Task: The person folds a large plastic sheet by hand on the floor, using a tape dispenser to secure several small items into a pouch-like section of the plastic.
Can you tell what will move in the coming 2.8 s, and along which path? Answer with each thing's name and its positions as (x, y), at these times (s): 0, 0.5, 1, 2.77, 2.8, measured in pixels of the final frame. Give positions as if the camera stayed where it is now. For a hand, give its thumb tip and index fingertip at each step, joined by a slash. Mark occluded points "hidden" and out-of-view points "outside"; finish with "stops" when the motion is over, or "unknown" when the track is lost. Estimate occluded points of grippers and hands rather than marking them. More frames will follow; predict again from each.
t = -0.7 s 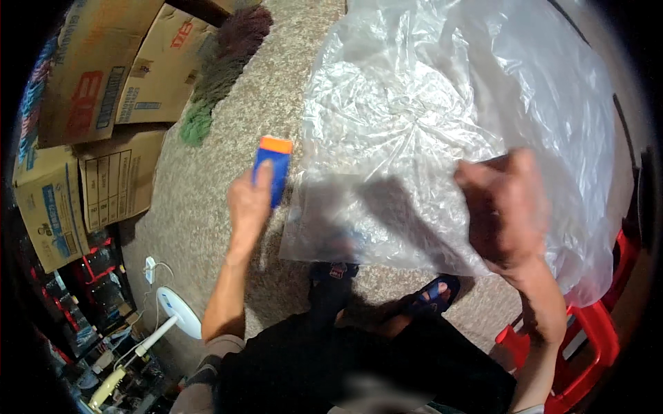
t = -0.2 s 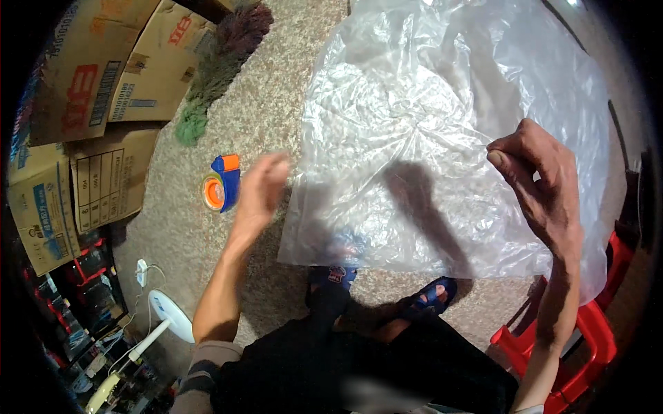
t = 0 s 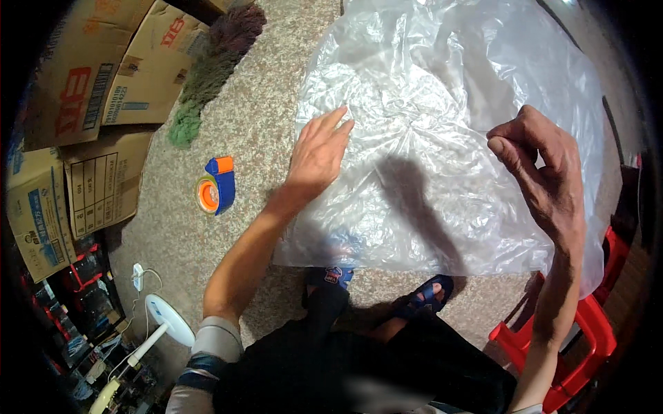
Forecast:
strip of clear tape: hidden (470, 149) (459, 160) (391, 105) (391, 106)
left hand: (345, 143)/(347, 125) (365, 146)/(366, 114) (388, 137)/(419, 147) (343, 103)/(340, 104) (343, 104)/(340, 105)
right hand: (488, 146)/(499, 144) (479, 153)/(488, 151) (489, 154)/(484, 159) (439, 107)/(437, 110) (439, 107)/(437, 110)

